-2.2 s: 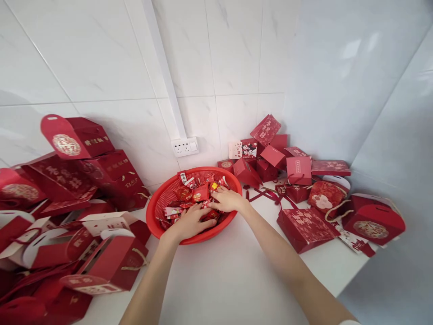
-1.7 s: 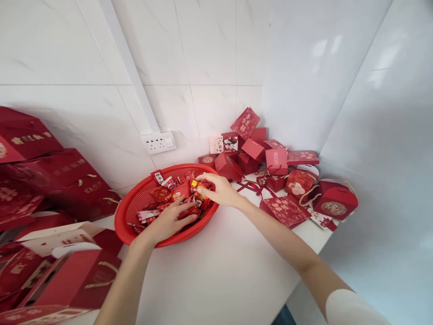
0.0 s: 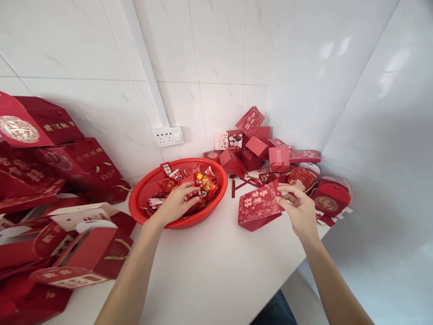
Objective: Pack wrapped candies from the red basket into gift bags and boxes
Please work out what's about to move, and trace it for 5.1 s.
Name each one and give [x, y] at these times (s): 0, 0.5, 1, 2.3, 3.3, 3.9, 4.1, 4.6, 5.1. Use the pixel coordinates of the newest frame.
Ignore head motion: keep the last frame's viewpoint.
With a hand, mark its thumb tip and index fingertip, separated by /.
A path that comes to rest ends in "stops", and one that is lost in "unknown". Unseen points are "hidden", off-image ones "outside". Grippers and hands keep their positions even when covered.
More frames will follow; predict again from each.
red floral paper gift bag: [260, 207] [223, 223] [208, 236] [216, 246] stops
left hand: [203, 195]/[201, 192] [223, 203]/[226, 193] [198, 209]/[209, 201] [186, 219]/[191, 212] [185, 213]/[187, 220] [176, 184]/[175, 187] [176, 185]/[176, 187] [186, 186]/[186, 188] [184, 185]/[185, 188]
right hand: [276, 196]/[277, 190] [223, 217]/[221, 214] [245, 186]/[246, 184] [192, 189]/[191, 190] [192, 187]/[192, 190] [186, 184]/[190, 182] [185, 190]/[195, 184] [186, 184]/[198, 187] [187, 181]/[199, 185]

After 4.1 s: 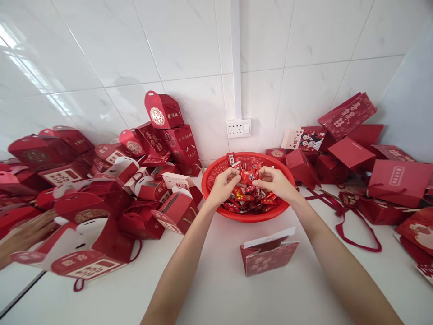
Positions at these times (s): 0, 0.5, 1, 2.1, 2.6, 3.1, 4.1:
handful of red wrapped candies: [252, 179] [253, 182] [252, 180] [260, 175] [263, 174] [262, 176] [265, 173]
left hand: [241, 176]/[240, 178] [252, 181]/[249, 182] [251, 179]/[249, 182] [244, 193]/[245, 183] [243, 197]/[245, 193] [237, 170]/[240, 169] [244, 189]/[249, 186]
right hand: [250, 184]/[259, 180] [253, 179]/[262, 184] [255, 177]/[264, 183] [259, 176]/[262, 169] [261, 175]/[265, 167] [262, 177]/[261, 169] [262, 168]/[264, 170]

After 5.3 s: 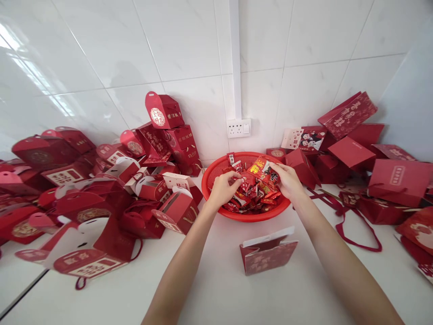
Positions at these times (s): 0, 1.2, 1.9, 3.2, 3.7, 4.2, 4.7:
handful of red wrapped candies: [269, 173] [268, 173] [257, 182] [266, 177] stops
left hand: [240, 180]/[242, 179] [244, 179]/[242, 180] [251, 183]/[246, 185] [236, 212]/[242, 199] [239, 195]/[241, 196] [231, 177]/[235, 177] unknown
right hand: [265, 162]/[267, 165] [264, 164]/[265, 168] [252, 182]/[253, 184] [265, 173]/[263, 169] [262, 171]/[263, 166] [261, 168]/[264, 167] [267, 172]/[265, 165]

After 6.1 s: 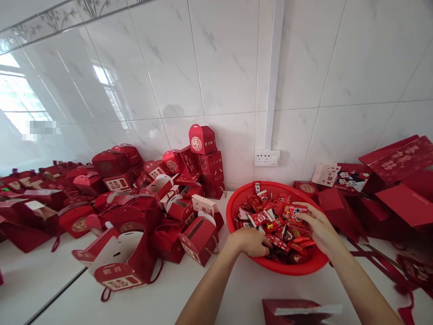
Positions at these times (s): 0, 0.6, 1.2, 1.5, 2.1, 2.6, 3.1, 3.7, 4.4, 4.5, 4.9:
handful of red wrapped candies: [296, 214] [300, 210] [297, 210] [295, 212] [293, 210] [292, 209] [304, 210] [315, 204] [296, 209] [294, 210] [291, 211]
red candy packet with round white label: hidden hidden hidden [273, 214] [271, 211] [277, 213] [288, 220] [304, 241] stops
right hand: [292, 212]/[292, 204] [296, 208]/[296, 202] [294, 209]/[292, 205] [291, 215]/[289, 207] [288, 214]/[290, 209] [286, 214]/[287, 206] [294, 218]/[295, 204] [305, 206]/[307, 203] [291, 216]/[288, 207] [289, 215]/[286, 208] [290, 213]/[288, 203]

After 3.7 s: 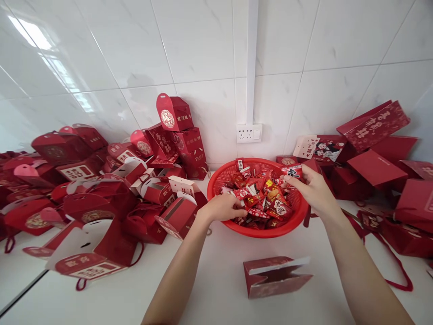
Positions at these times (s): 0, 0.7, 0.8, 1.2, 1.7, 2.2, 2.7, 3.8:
handful of red wrapped candies: [292, 173] [273, 180] [271, 180] [268, 182] [265, 184] [268, 184] [267, 183] [271, 182]
left hand: [242, 212]/[235, 219] [248, 180]/[248, 184] [246, 181]/[250, 180] [252, 193]/[262, 184] [259, 187]/[255, 181] [259, 190]/[254, 183] [261, 188]/[255, 186] [259, 186]/[260, 185]
right hand: [282, 176]/[285, 174] [268, 186]/[266, 179] [266, 186]/[264, 180] [266, 183]/[266, 175] [258, 189]/[261, 179] [264, 187]/[266, 176] [259, 190]/[262, 176] [265, 189]/[268, 175]

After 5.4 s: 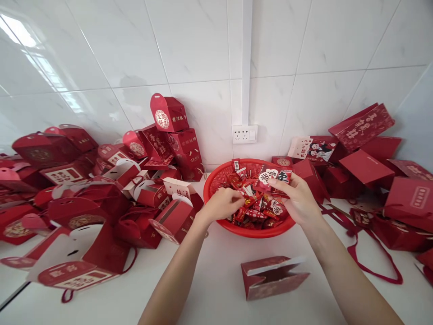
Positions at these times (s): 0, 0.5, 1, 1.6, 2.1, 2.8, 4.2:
handful of red wrapped candies: [275, 178] [277, 177] [278, 177] [282, 176] [282, 176] [289, 173] [300, 171]
left hand: [244, 200]/[242, 212] [235, 221]/[244, 209] [235, 217]/[247, 219] [242, 218]/[253, 221] [242, 211]/[250, 209] [245, 222]/[256, 215] [252, 206]/[259, 205]
right hand: [267, 178]/[270, 176] [271, 177]/[273, 174] [271, 177]/[273, 174] [274, 176]/[276, 172] [275, 175]/[279, 172] [283, 174]/[285, 170] [292, 176]/[294, 170]

